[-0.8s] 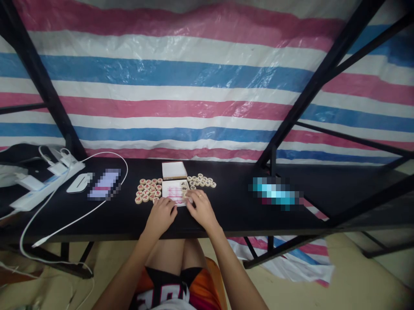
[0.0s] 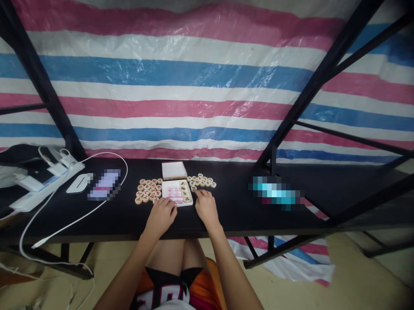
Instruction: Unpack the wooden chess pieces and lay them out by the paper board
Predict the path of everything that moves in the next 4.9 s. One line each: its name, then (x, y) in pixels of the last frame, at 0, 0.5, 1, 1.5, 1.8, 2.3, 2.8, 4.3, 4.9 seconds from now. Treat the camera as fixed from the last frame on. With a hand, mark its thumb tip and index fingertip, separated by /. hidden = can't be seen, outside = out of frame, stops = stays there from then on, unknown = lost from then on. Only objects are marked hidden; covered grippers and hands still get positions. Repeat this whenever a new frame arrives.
round wooden chess piece: (195, 189) (186, 196) (182, 200) stops
round wooden chess piece: (192, 183) (192, 183) (192, 183) (192, 183) (192, 183) (194, 189) (187, 192) (181, 197) (181, 197)
round wooden chess piece: (197, 183) (197, 183) (197, 183) (197, 183) (197, 183) hidden hidden (196, 192) (178, 190)
right hand: (200, 197)/(194, 190) (190, 198)/(187, 196) (182, 204)/(181, 200) (196, 197)/(188, 193) (201, 199)/(191, 186) (195, 195)/(193, 192) (189, 194)/(187, 192) (199, 194)/(195, 191) (176, 190)/(177, 193)

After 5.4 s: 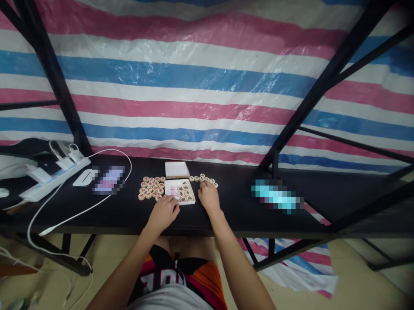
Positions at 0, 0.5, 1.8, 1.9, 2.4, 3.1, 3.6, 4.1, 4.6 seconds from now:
round wooden chess piece: (202, 184) (186, 183) (182, 184) stops
round wooden chess piece: (210, 184) (210, 184) (208, 184) (209, 185) (204, 188) (181, 194) (179, 199) stops
right hand: (202, 189)/(199, 184) (187, 185)/(185, 183) (206, 189)/(205, 182) (207, 190)/(205, 183) (204, 191)/(201, 188) (183, 198)/(180, 196) (181, 204)/(176, 200) (180, 205)/(176, 203) (212, 191)/(212, 185)

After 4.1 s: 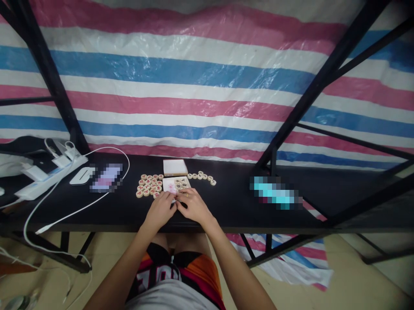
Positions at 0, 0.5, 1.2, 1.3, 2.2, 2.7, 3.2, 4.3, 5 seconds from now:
round wooden chess piece: (213, 183) (210, 184) (175, 191) stops
round wooden chess piece: (210, 178) (210, 178) (210, 178) (210, 178) (209, 181) (174, 186) (174, 187) hidden hidden
left hand: (174, 203)/(177, 199) (174, 202)/(177, 196) (174, 203)/(175, 202) (174, 203)/(176, 201) (175, 202)/(180, 196) (174, 201)/(176, 187) (175, 201)/(178, 195) (174, 202)/(179, 193) (175, 202)/(179, 192)
right hand: (178, 202)/(173, 201) (210, 189)/(210, 183) (174, 194)/(172, 195) (175, 194)/(173, 196) (208, 182)/(208, 181) (174, 187)/(172, 187) (175, 188)/(173, 190) (202, 184)/(202, 179) (201, 183)/(199, 179)

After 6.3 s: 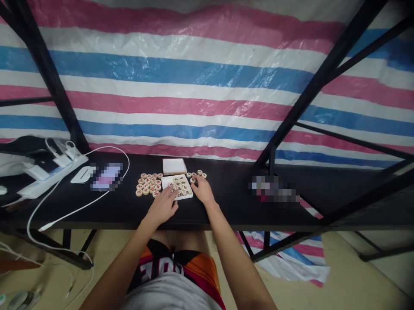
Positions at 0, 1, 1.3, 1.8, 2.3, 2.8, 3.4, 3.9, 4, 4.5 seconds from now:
round wooden chess piece: (193, 180) (174, 181) stops
round wooden chess piece: (204, 176) (200, 172) (204, 177) (173, 191) (173, 193) hidden hidden hidden hidden hidden
round wooden chess piece: (194, 175) (194, 175) (194, 175) (194, 175) (194, 175) (193, 177) (179, 180) (169, 189) (169, 190) hidden
left hand: (176, 201)/(179, 190) (171, 201)/(176, 199) stops
right hand: (194, 183)/(191, 179) (200, 175)/(198, 171) (205, 180)/(204, 179) (174, 193)/(171, 192) (179, 193)/(172, 192) (196, 182)/(191, 176) (182, 180)/(179, 179) (170, 190)/(168, 190) (170, 190)/(169, 191) (182, 184)/(176, 182)

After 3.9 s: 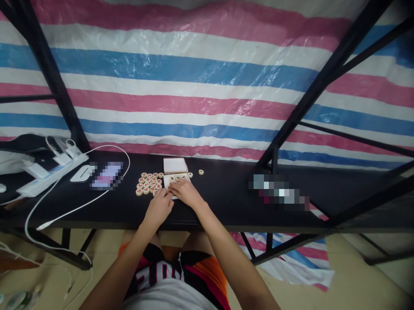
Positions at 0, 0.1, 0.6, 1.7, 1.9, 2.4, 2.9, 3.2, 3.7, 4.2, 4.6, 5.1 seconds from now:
round wooden chess piece: (190, 175) (190, 175) (189, 175) (169, 184) (169, 184) (169, 184) (169, 185) (169, 185) (169, 185) (169, 185) hidden hidden
round wooden chess piece: (201, 172) (201, 172) (201, 172) (201, 172) (201, 172) (201, 172) (201, 172) (200, 173) (199, 173) (198, 178) (182, 176) (168, 178)
right hand: (170, 190)/(169, 189) (171, 190)/(169, 191) (183, 183)/(176, 181) (171, 187)/(167, 186) (173, 190)/(166, 185) (173, 189)/(168, 187) (172, 191)/(167, 188) (192, 179)/(184, 172) (198, 180)/(198, 172) (199, 178)/(200, 175) (184, 179)/(183, 177) (169, 180)/(167, 179)

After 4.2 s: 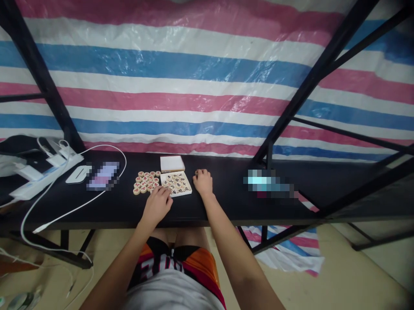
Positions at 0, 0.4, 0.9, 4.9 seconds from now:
round wooden chess piece: (195, 176) (179, 174) (165, 176) (166, 178)
right hand: (196, 176)/(197, 172) (181, 176)/(180, 175) (166, 178)/(165, 178) (188, 177)/(186, 179)

